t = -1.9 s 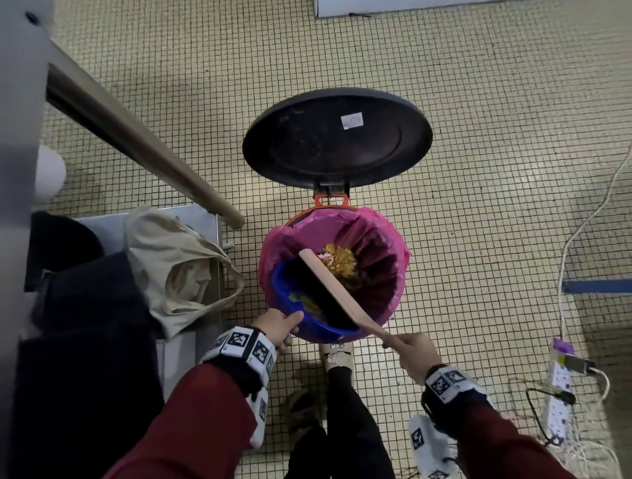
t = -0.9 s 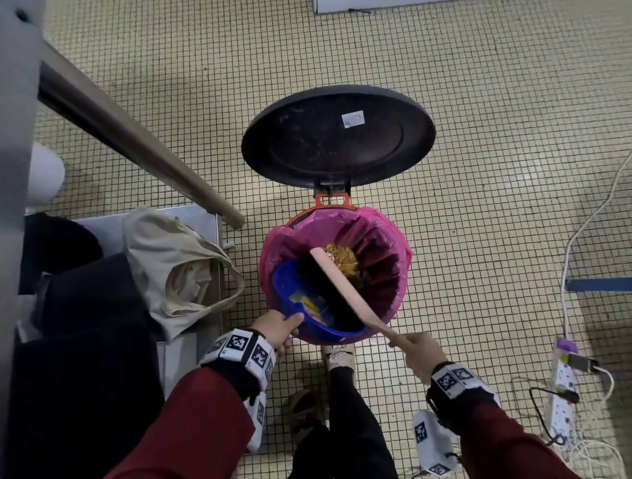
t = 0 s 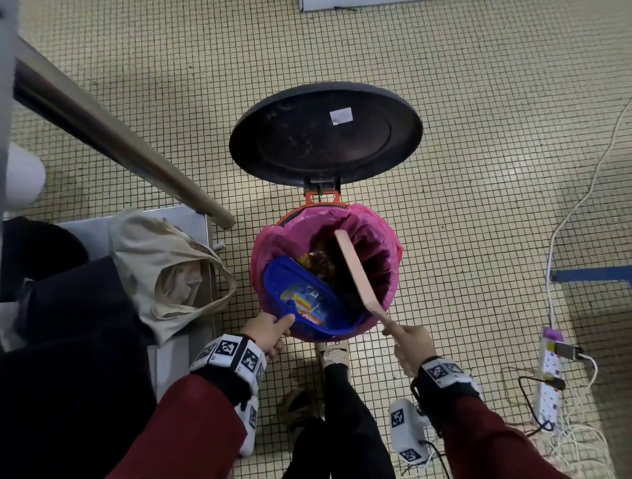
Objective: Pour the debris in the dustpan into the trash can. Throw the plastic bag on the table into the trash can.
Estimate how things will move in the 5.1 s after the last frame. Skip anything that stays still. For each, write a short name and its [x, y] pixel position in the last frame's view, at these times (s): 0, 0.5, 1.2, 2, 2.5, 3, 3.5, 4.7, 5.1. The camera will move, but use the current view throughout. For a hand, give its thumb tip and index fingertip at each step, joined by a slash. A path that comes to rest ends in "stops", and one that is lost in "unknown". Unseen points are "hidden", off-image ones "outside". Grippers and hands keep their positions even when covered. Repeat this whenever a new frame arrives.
blue dustpan: [305, 298] [306, 300] [295, 240] hidden hidden hidden outside outside outside
hand brush with black bristles: [357, 274] [357, 266] [317, 208] hidden hidden hidden hidden outside outside
left hand: [292, 314]/[288, 336] [290, 322]/[286, 344] [233, 381]/[253, 431] unknown
right hand: [384, 319]/[382, 338] [383, 318]/[380, 335] [407, 375]/[403, 428] unknown

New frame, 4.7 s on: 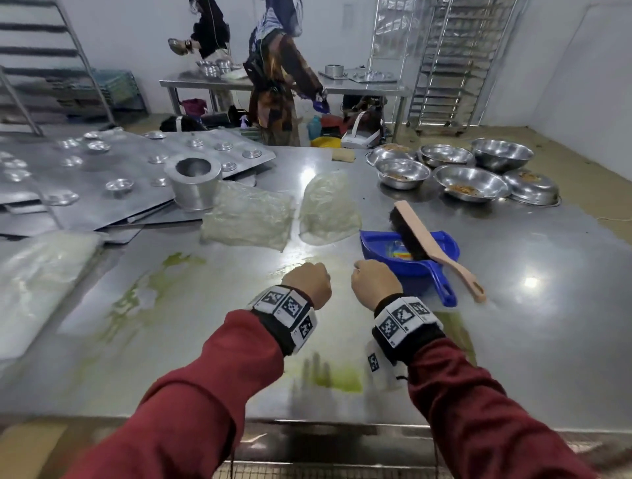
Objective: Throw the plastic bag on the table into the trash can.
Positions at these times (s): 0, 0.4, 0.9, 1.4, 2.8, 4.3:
squarish crumpled clear plastic bag: [250, 215] [250, 215] [254, 213] [262, 223] [410, 259] outside
rounded crumpled clear plastic bag: [329, 208] [329, 208] [323, 208] [328, 214] [593, 380] outside
left hand: [324, 271]/[316, 271] [251, 245]/[252, 243] [250, 211]/[235, 186] [251, 233]/[254, 209] [383, 289]/[375, 231] outside
right hand: [359, 269]/[356, 271] [314, 235]/[317, 234] [314, 188]/[328, 178] [311, 211]/[317, 192] [554, 372]/outside outside

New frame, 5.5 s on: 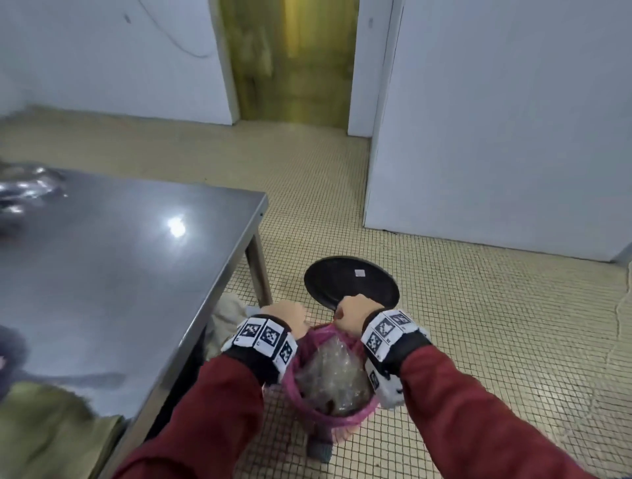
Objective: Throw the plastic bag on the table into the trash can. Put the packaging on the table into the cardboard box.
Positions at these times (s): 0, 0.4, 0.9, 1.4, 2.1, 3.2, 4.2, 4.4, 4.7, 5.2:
left hand: [307, 322]/[295, 322] [234, 379]/[216, 376] outside unknown
right hand: [334, 321]/[337, 319] [274, 361]/[278, 348] outside unknown

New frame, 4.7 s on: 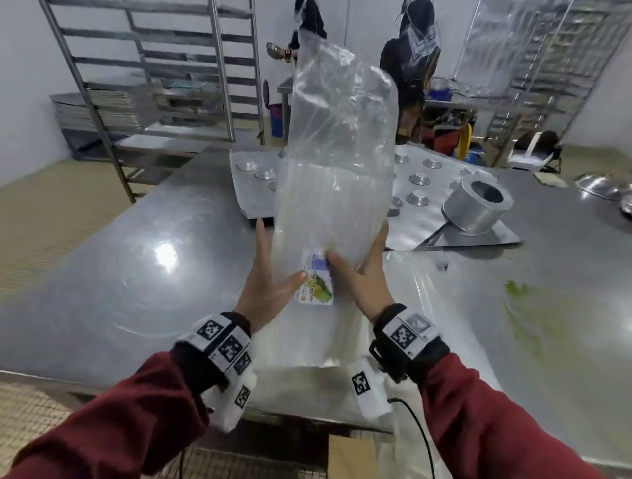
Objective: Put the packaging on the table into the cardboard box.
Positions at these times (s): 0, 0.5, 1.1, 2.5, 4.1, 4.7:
plastic packaging with green and blue label: [321, 242] [328, 226] [320, 238] [304, 252] outside outside
left hand: [308, 271]/[266, 211] [319, 205]/[306, 195] [299, 167]/[281, 181] [281, 204]/[295, 189] outside outside
right hand: [327, 246]/[383, 213] [343, 224]/[361, 201] [365, 167]/[390, 167] [357, 229]/[358, 192] outside outside

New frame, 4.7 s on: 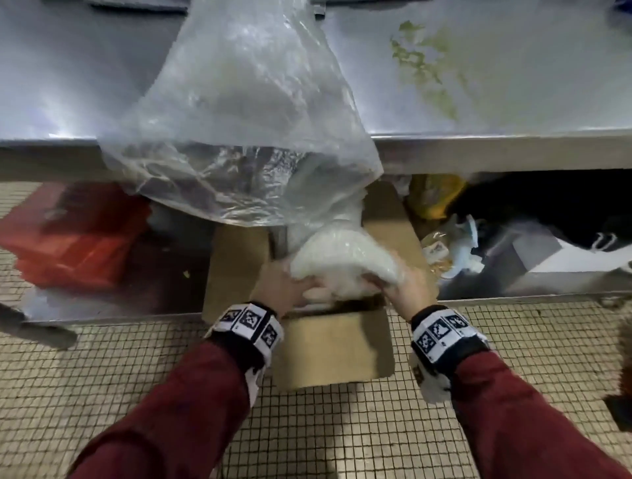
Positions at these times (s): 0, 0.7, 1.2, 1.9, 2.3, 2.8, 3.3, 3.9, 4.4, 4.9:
plastic packaging with green and blue label: [341, 262] [330, 228] stops
plastic packaging with yellow label: [252, 89] [252, 89] [252, 89] [253, 51] [254, 54] [253, 122] [236, 71] outside outside outside
left hand: [320, 286]/[305, 269] [318, 288]/[306, 298] [394, 147]/[370, 180] [214, 35]/[184, 90] [244, 60]/[195, 64] [147, 107]/[152, 100] [150, 127]/outside outside outside outside
right hand: [366, 278]/[373, 254] [371, 278]/[375, 277] [434, 115]/[424, 139] [241, 1]/[308, 28] [257, 39]/[305, 37] [315, 95]/[324, 86] [363, 94]/outside outside outside outside

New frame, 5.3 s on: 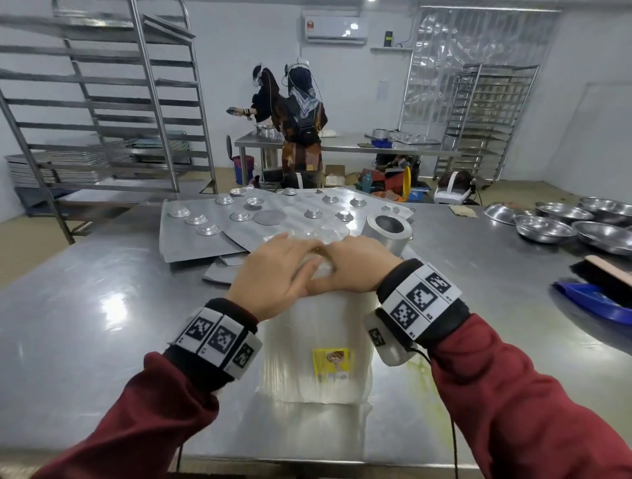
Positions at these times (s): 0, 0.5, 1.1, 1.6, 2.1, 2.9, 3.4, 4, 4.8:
plastic packaging with yellow label: [318, 326] [313, 319] [334, 371] outside outside outside stops
open cardboard box: outside outside outside outside outside outside outside [341, 460] outside
left hand: [319, 257]/[320, 246] [313, 273]/[293, 246] [328, 335]/[320, 312] outside outside outside outside outside/[324, 469] outside
right hand: [297, 290]/[320, 264] [330, 297]/[341, 259] [339, 324]/[343, 299] outside/[413, 478] outside outside outside outside/[376, 458] outside

